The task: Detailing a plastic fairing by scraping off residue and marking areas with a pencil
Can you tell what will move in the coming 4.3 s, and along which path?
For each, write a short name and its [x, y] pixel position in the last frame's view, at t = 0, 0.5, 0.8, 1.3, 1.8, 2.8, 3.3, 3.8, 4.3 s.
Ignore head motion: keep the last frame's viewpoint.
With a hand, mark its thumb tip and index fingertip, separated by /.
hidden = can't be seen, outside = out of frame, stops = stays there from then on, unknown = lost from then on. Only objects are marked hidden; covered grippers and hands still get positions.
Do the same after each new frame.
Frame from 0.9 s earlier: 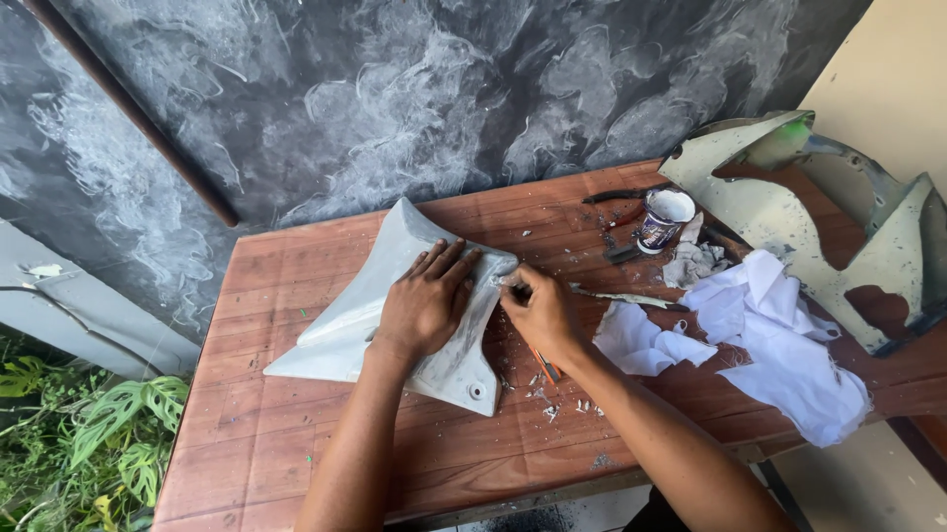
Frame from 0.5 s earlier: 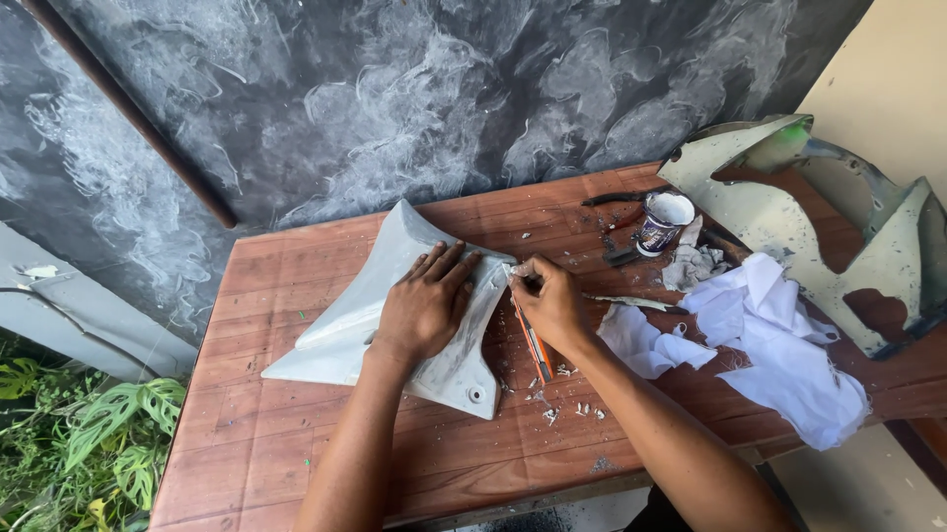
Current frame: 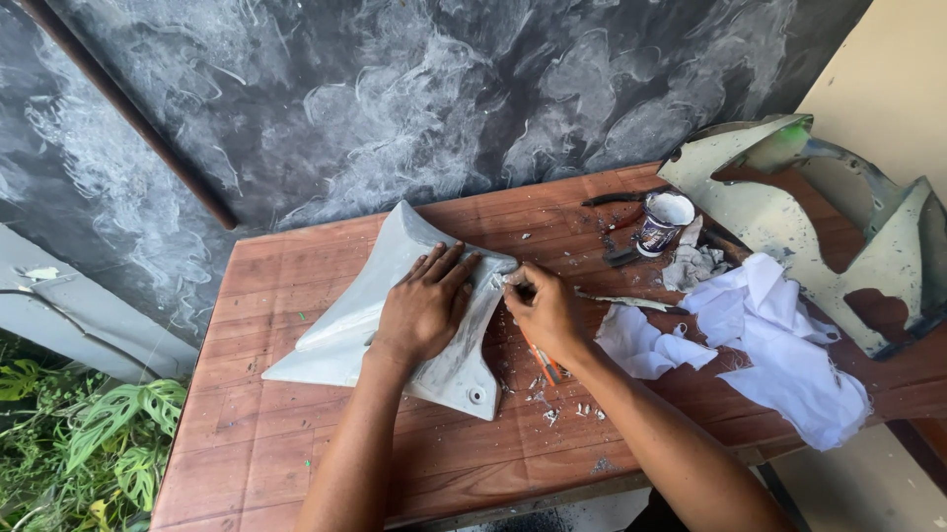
orange-handled scraping knife: [533, 346] [543, 339] [543, 344] [531, 365] [527, 349] [517, 358] [520, 350] [513, 369] [521, 363]
right hand: [508, 294]/[506, 287] [516, 280]/[515, 276] [511, 292]/[511, 288] [496, 317]/[495, 315] [500, 310]/[497, 309] [501, 313]/[501, 310] [503, 305]/[504, 289] [491, 324]/[487, 320] [496, 313]/[491, 296]

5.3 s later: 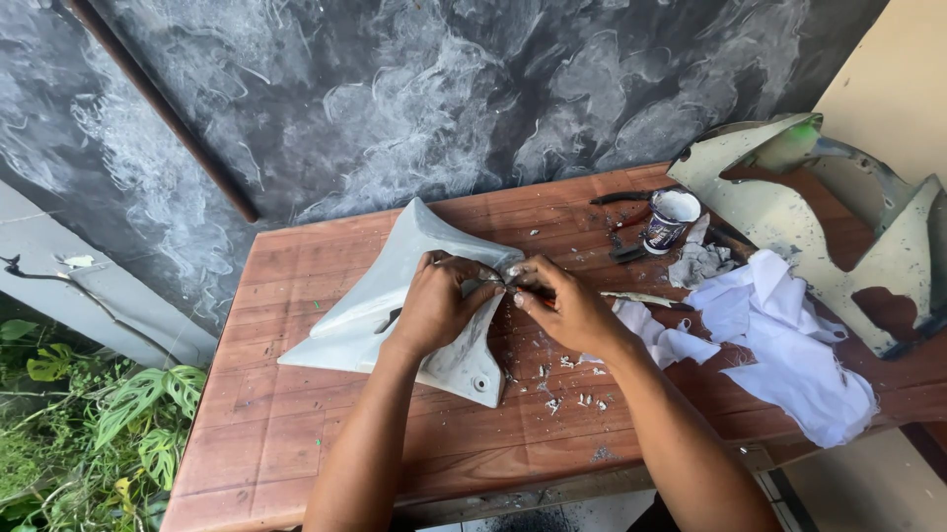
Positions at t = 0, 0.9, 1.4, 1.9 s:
light gray plastic fairing panel: [408, 303] [418, 299] [430, 281] [431, 274]
orange-handled scraping knife: [521, 288] [535, 283] [548, 283] [529, 265]
left hand: [495, 290]/[488, 285] [478, 380]/[451, 309] [477, 279]/[489, 262] [474, 268]/[485, 251]
right hand: [524, 293]/[515, 280] [538, 289]/[529, 275] [539, 273]/[533, 263] [523, 262]/[521, 255]

